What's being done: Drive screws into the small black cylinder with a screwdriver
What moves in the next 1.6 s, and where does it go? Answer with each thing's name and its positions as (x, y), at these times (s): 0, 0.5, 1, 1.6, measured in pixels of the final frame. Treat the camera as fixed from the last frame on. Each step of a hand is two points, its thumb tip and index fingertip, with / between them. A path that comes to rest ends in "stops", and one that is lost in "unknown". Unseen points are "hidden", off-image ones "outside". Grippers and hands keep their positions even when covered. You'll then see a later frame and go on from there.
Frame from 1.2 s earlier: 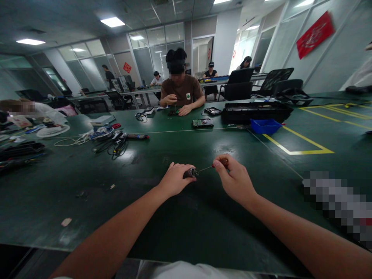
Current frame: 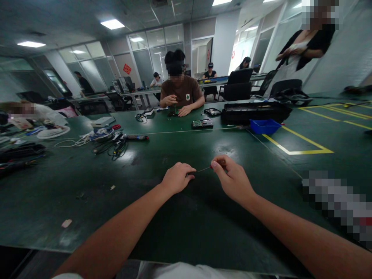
small black cylinder: (189, 174) (184, 175) (181, 177) hidden
left hand: (193, 176)/(197, 172) (189, 178)/(191, 175) (186, 181)/(190, 177) (182, 163)/(183, 161)

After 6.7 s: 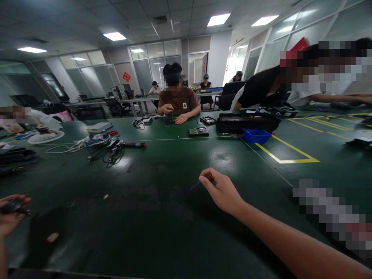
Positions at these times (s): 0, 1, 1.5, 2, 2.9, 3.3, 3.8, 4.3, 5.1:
small black cylinder: hidden hidden hidden (106, 161) (183, 178) (184, 178) stops
red-handled screwdriver: (201, 181) (201, 181) (201, 182) (203, 180) (208, 176) (205, 174) (204, 175) (206, 177) (205, 179)
right hand: (201, 177)/(199, 180) (200, 177)/(199, 180) (200, 178)/(199, 180) (202, 176)/(201, 178) (206, 172)/(206, 176) (208, 174)/(204, 170) (205, 174)/(206, 174) (208, 172)/(203, 173) (207, 174)/(203, 170)

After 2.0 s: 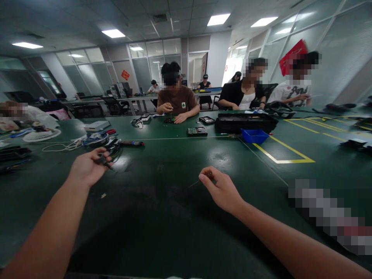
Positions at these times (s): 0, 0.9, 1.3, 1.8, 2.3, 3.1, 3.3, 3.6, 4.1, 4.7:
small black cylinder: (103, 160) (181, 178) (182, 177) stops
red-handled screwdriver: (201, 180) (206, 175) (203, 174) (202, 175) (204, 176) (203, 178) (202, 177) (202, 174) (204, 177) (208, 171)
left hand: (102, 156)/(103, 152) (182, 182)/(186, 173) (185, 182)/(188, 171) stops
right hand: (200, 175)/(199, 177) (204, 172)/(204, 175) (205, 173)/(202, 170) (203, 174)/(204, 174) (206, 171)/(200, 173) (205, 174)/(201, 169) (204, 174)/(202, 177) (204, 174)/(203, 174) (207, 171)/(204, 172) (213, 161)/(210, 166)

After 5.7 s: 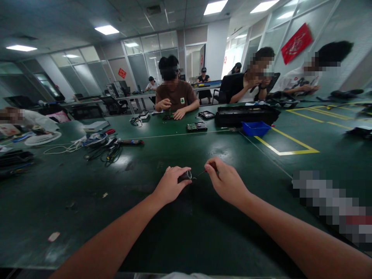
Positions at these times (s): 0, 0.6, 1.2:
small black cylinder: (186, 176) (178, 170) (190, 177)
left hand: (190, 181)/(192, 169) (190, 173)/(186, 172) (195, 182)/(193, 179)

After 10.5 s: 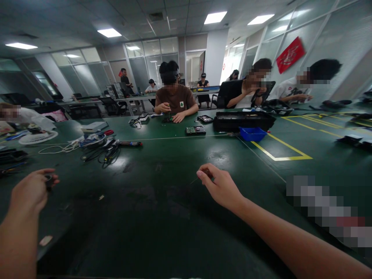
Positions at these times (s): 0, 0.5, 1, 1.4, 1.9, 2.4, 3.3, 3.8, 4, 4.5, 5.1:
small black cylinder: hidden (164, 169) (181, 177) (182, 178) (183, 180) (183, 181) (181, 179) (182, 179) (181, 179) (180, 179) (183, 180)
red-handled screwdriver: (200, 177) (203, 173) (206, 174) (200, 173) (201, 177) (202, 179) (200, 178) (201, 179) (201, 178) (200, 178) (205, 170)
right hand: (199, 173)/(198, 174) (202, 171)/(200, 168) (205, 171)/(204, 171) (204, 172)/(201, 169) (200, 174)/(211, 183) (202, 173)/(199, 177) (201, 175)/(196, 166) (202, 173)/(197, 168) (202, 175)/(198, 167) (201, 176)/(199, 171) (209, 162)/(207, 167)

